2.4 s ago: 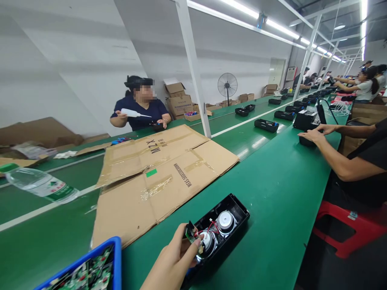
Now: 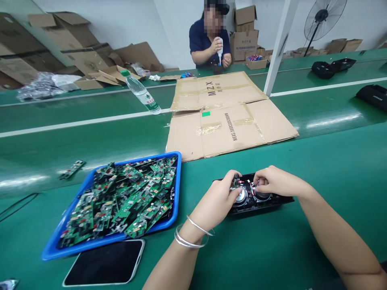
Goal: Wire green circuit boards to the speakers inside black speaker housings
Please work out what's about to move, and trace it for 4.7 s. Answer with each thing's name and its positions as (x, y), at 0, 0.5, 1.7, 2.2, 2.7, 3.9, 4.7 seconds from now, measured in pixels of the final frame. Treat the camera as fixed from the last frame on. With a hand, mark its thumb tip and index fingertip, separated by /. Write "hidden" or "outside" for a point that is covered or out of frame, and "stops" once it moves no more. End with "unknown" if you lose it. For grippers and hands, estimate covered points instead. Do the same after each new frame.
small green circuit board: (236, 184) (232, 179) (233, 180) (232, 177) (229, 177) (232, 180) (232, 178)
left hand: (240, 188)/(243, 180) (236, 185)/(238, 176) (241, 181)/(237, 177) (241, 178)/(233, 174) (236, 178)/(231, 172) (236, 185)/(238, 177) (235, 184)/(239, 173)
right hand: (257, 192)/(257, 190) (244, 186)/(245, 191) (235, 190)/(236, 183) (240, 189)/(242, 183) (253, 185)/(253, 184) (244, 193)/(246, 194) (246, 187)/(246, 192)

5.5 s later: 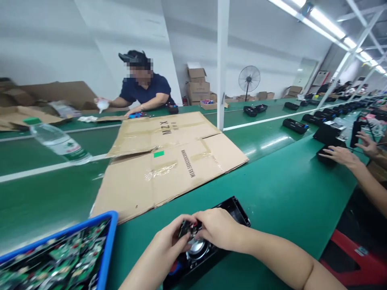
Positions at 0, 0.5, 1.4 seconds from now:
small green circuit board: (189, 230) (184, 230) (190, 242)
left hand: (196, 231)/(197, 225) (193, 228)/(188, 221) (189, 223)/(185, 250)
right hand: (196, 236)/(198, 227) (190, 239)/(196, 227) (222, 268)/(194, 224)

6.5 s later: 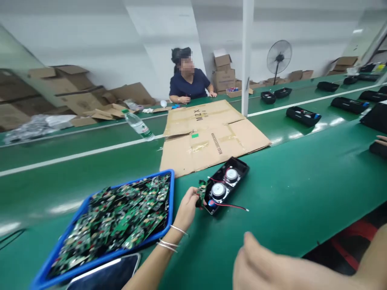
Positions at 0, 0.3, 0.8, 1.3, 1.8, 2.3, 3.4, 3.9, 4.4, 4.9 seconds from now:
black speaker housing with two speakers: (225, 184) (244, 201) stops
small green circuit board: (201, 193) (211, 209) (195, 235) (202, 234) (206, 237) (215, 249) (176, 269) (155, 286) (176, 257) (183, 258)
left hand: (201, 195)/(200, 196) (206, 214)/(207, 214) (194, 240)/(195, 239) (198, 240)/(202, 241) (199, 240)/(205, 244) (215, 258)/(213, 245) (176, 285)/(174, 267) outside/(155, 283) (174, 270)/(168, 261) (173, 269)/(174, 250)

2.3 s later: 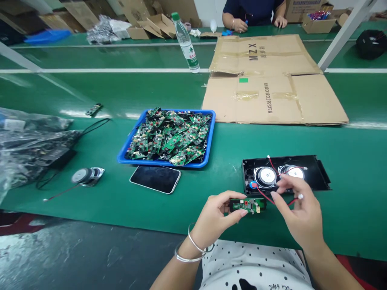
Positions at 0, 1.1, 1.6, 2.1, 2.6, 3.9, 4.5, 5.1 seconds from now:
small green circuit board: (248, 205) (209, 200) (190, 202) (212, 193) (219, 198) (247, 205) (246, 206) (240, 204)
left hand: (247, 212)/(246, 200) (209, 213)/(207, 197) (191, 213)/(190, 199) (210, 203)/(204, 191) (211, 204)/(211, 186) (259, 226)/(253, 202) (259, 225)/(253, 199) (244, 210)/(238, 191)

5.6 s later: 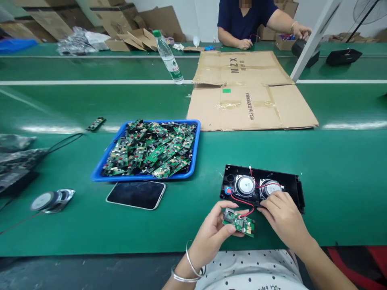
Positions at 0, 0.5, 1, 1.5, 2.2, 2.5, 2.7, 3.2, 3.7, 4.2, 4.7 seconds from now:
small green circuit board: (239, 222) (246, 201) (246, 187) (246, 186) (247, 185) (247, 186) (250, 186) (250, 192) (248, 185) (250, 186) (250, 189)
left hand: (236, 225)/(236, 210) (247, 209)/(249, 196) (246, 194)/(247, 182) (246, 190)/(247, 173) (246, 190)/(245, 170) (247, 190)/(248, 171) (248, 193)/(256, 178) (249, 197)/(261, 185) (247, 187)/(249, 179) (252, 191)/(254, 179) (252, 195)/(257, 185)
right hand: (263, 205)/(262, 207) (279, 182)/(276, 178) (261, 188)/(258, 190) (259, 191)/(248, 190) (254, 191)/(257, 199) (254, 190)/(256, 197) (251, 191)/(255, 194) (251, 192)/(249, 189) (272, 180)/(275, 180) (261, 186)/(258, 191) (260, 186)/(260, 188)

